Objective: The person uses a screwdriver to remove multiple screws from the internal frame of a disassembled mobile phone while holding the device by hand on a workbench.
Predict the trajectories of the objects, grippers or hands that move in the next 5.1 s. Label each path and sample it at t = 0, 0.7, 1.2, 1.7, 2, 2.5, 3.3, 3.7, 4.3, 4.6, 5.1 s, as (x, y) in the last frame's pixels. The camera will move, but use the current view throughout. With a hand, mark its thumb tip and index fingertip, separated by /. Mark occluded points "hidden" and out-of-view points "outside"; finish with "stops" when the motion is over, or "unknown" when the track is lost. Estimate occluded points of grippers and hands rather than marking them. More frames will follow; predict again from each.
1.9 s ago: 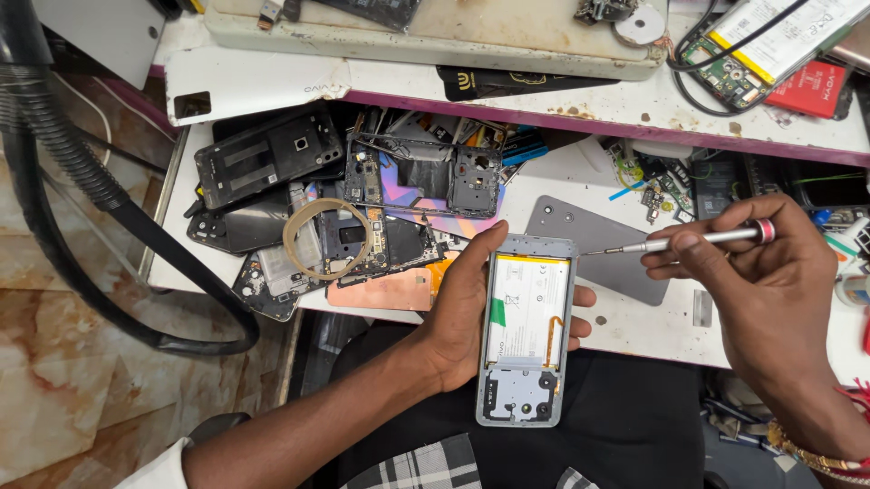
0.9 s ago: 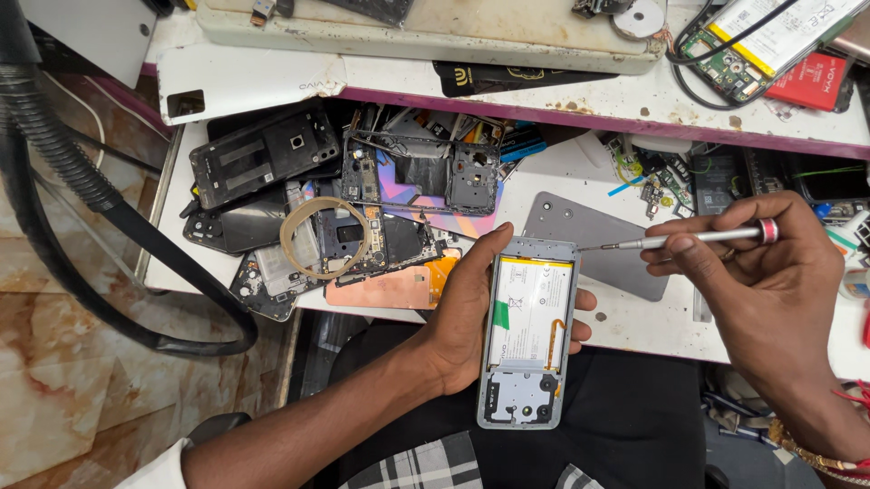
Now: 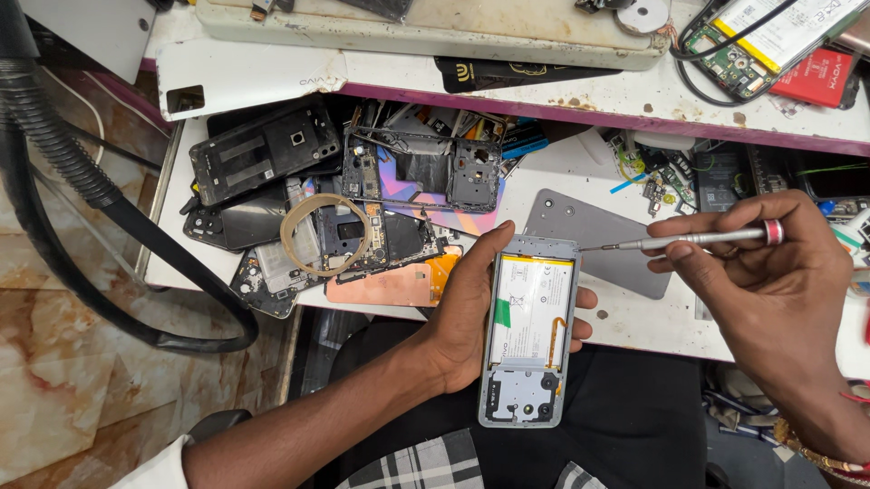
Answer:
opened grey smartphone with exposed battery: (529, 331) (529, 333) (529, 333) (530, 335) (524, 332) (518, 330) (514, 334) (512, 335) (512, 339) (500, 330) (506, 336)
silver precision screwdriver with red cap: (687, 240) (685, 260) (677, 271) (678, 273) (658, 274) (655, 273) (633, 274) (636, 274) (634, 274) (644, 255) (618, 258)
left hand: (502, 224)/(581, 264) (508, 227)/(582, 262) (508, 228)/(581, 263) (516, 233)/(582, 268) (508, 229)/(571, 268) (513, 232)/(569, 259) (508, 234)/(566, 271) (508, 234)/(567, 270) (504, 238)/(564, 278) (489, 228)/(539, 268) (499, 234)/(544, 259)
right hand: (686, 244)/(723, 223) (675, 271)/(723, 245) (665, 279)/(707, 259) (665, 285)/(709, 259) (640, 284)/(672, 268) (631, 273)/(665, 272) (616, 282)/(654, 258) (613, 272)/(662, 282) (607, 272)/(655, 266) (623, 251)/(657, 244) (603, 265)/(628, 250)

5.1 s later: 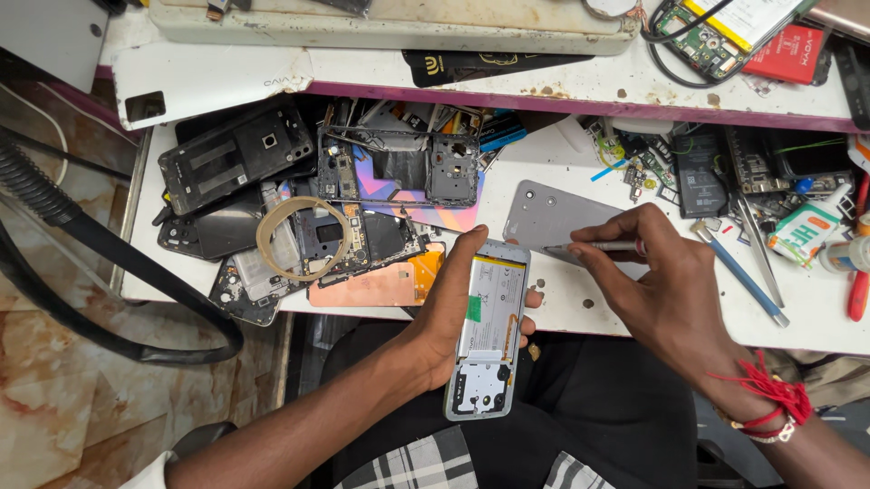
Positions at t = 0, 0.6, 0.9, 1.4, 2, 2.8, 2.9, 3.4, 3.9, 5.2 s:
opened grey smartphone with exposed battery: (489, 330) (491, 327) (502, 329) (520, 347) (523, 350) (524, 350) (525, 351) (519, 348) stops
silver precision screwdriver with red cap: (595, 246) (635, 223) (636, 232) (626, 244) (625, 242) (621, 243) (620, 244) (619, 246) (637, 257) (633, 302)
left hand: (476, 228)/(525, 250) (475, 228)/(528, 248) (478, 223)/(544, 246) (504, 233)/(583, 284) (508, 237)/(588, 287) (507, 239)/(584, 286) (516, 245)/(584, 288) (521, 265)/(576, 290) (521, 265)/(568, 296) (526, 273)/(572, 301)
right hand: (582, 253)/(606, 237) (623, 218)/(656, 211) (637, 224)/(661, 214) (619, 236)/(633, 224) (620, 236)/(635, 223) (618, 235)/(631, 222) (617, 233)/(631, 220) (612, 238)/(634, 223) (630, 252)/(671, 237) (598, 295)/(655, 280)

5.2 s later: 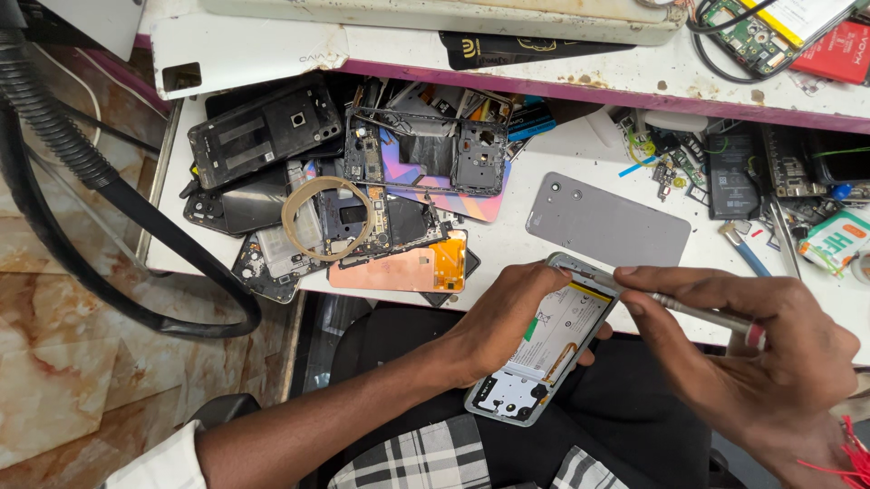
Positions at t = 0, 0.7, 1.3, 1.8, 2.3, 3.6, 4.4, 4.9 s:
opened grey smartphone with exposed battery: (544, 340) (534, 338) (535, 343) (531, 338) (531, 338) (514, 336) (522, 326) (527, 331)
silver precision screwdriver with red cap: (676, 306) (657, 300) (673, 289) (671, 277) (661, 283) (645, 237) (677, 246) (659, 250)
left hand: (557, 269)/(601, 300) (571, 291)/(591, 256) (569, 292)/(586, 254) (566, 300)/(578, 254) (564, 288)/(575, 249) (546, 286)/(546, 238) (554, 279)/(561, 268) (562, 286)/(566, 270)
right hand: (637, 296)/(702, 284) (617, 311)/(659, 284) (629, 281)/(693, 278) (638, 260)/(713, 261) (622, 272)/(697, 283) (636, 242)/(662, 229) (668, 247)/(706, 232) (647, 253)/(684, 236)

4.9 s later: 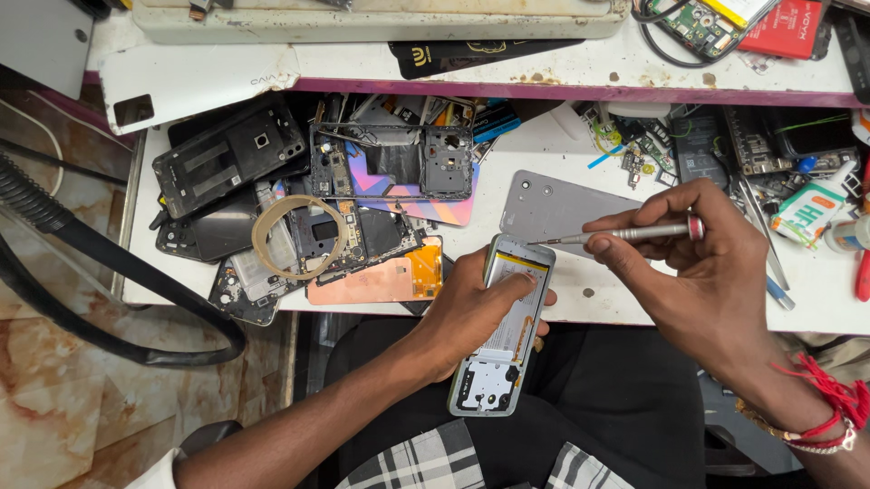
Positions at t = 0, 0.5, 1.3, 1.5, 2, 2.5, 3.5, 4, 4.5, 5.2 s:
right hand: (606, 239)/(638, 220) (598, 242)/(631, 220) (597, 245)/(630, 223) (601, 243)/(632, 220) (598, 242)/(630, 221) (600, 242)/(633, 221) (596, 246)/(628, 221) (595, 247)/(622, 227) (606, 254)/(645, 255) (598, 246)/(619, 235)

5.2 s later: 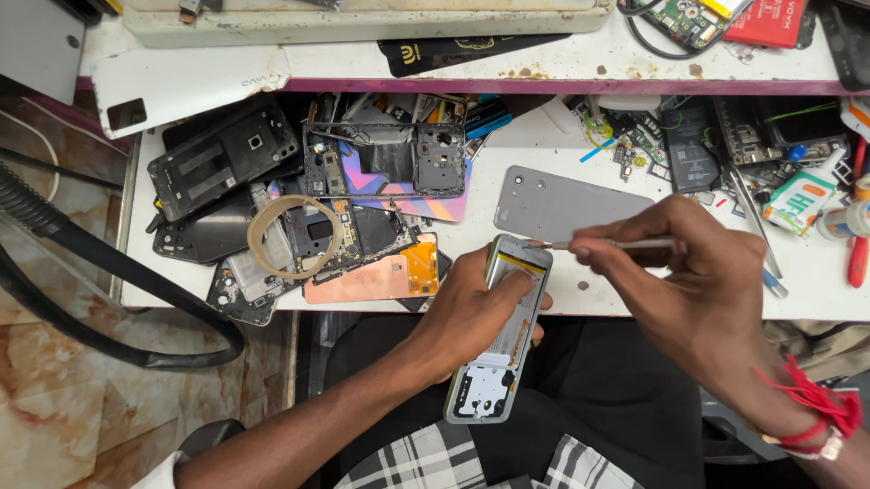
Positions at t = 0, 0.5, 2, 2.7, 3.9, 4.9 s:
silver precision screwdriver with red cap: (608, 246) (618, 246) (593, 227) (622, 208) (616, 221) (632, 233)
left hand: (527, 276)/(541, 261) (529, 278)/(548, 259) (514, 275)/(513, 233) (513, 276)/(517, 237) (534, 279)/(559, 270) (524, 248)/(552, 266)
right hand: (587, 243)/(608, 231) (594, 239)/(636, 234) (587, 232)/(615, 220) (611, 208)/(644, 192) (614, 217)/(629, 206) (622, 234)/(660, 214)

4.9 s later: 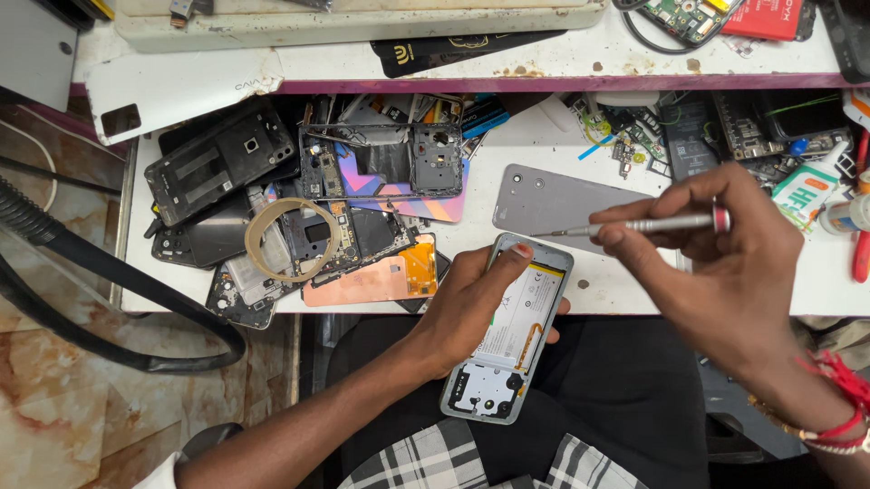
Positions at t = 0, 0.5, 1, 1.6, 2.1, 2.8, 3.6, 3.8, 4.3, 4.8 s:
opened grey smartphone with exposed battery: (507, 329) (509, 328) (510, 328) (504, 328) (503, 331) (499, 327) (500, 330) (498, 330) (497, 323) (483, 315)
silver precision screwdriver with red cap: (632, 227) (620, 252) (621, 242) (603, 260) (620, 263) (606, 257) (606, 252) (617, 257) (635, 217) (599, 227)
left hand: (523, 243)/(552, 262) (526, 243)/(555, 259) (524, 243)/(553, 264) (536, 265)/(548, 270) (536, 270)/(549, 278) (532, 266)/(542, 271) (533, 267)/(543, 274) (536, 265)/(546, 270) (527, 245)/(540, 269) (491, 219)/(518, 258)
right hand: (622, 229)/(661, 207) (594, 254)/(643, 230) (607, 249)/(645, 222) (597, 280)/(619, 266) (584, 263)/(625, 248) (581, 273)/(600, 254) (577, 252)/(622, 243) (575, 257)/(640, 256) (624, 209)/(665, 205) (592, 228)/(623, 217)

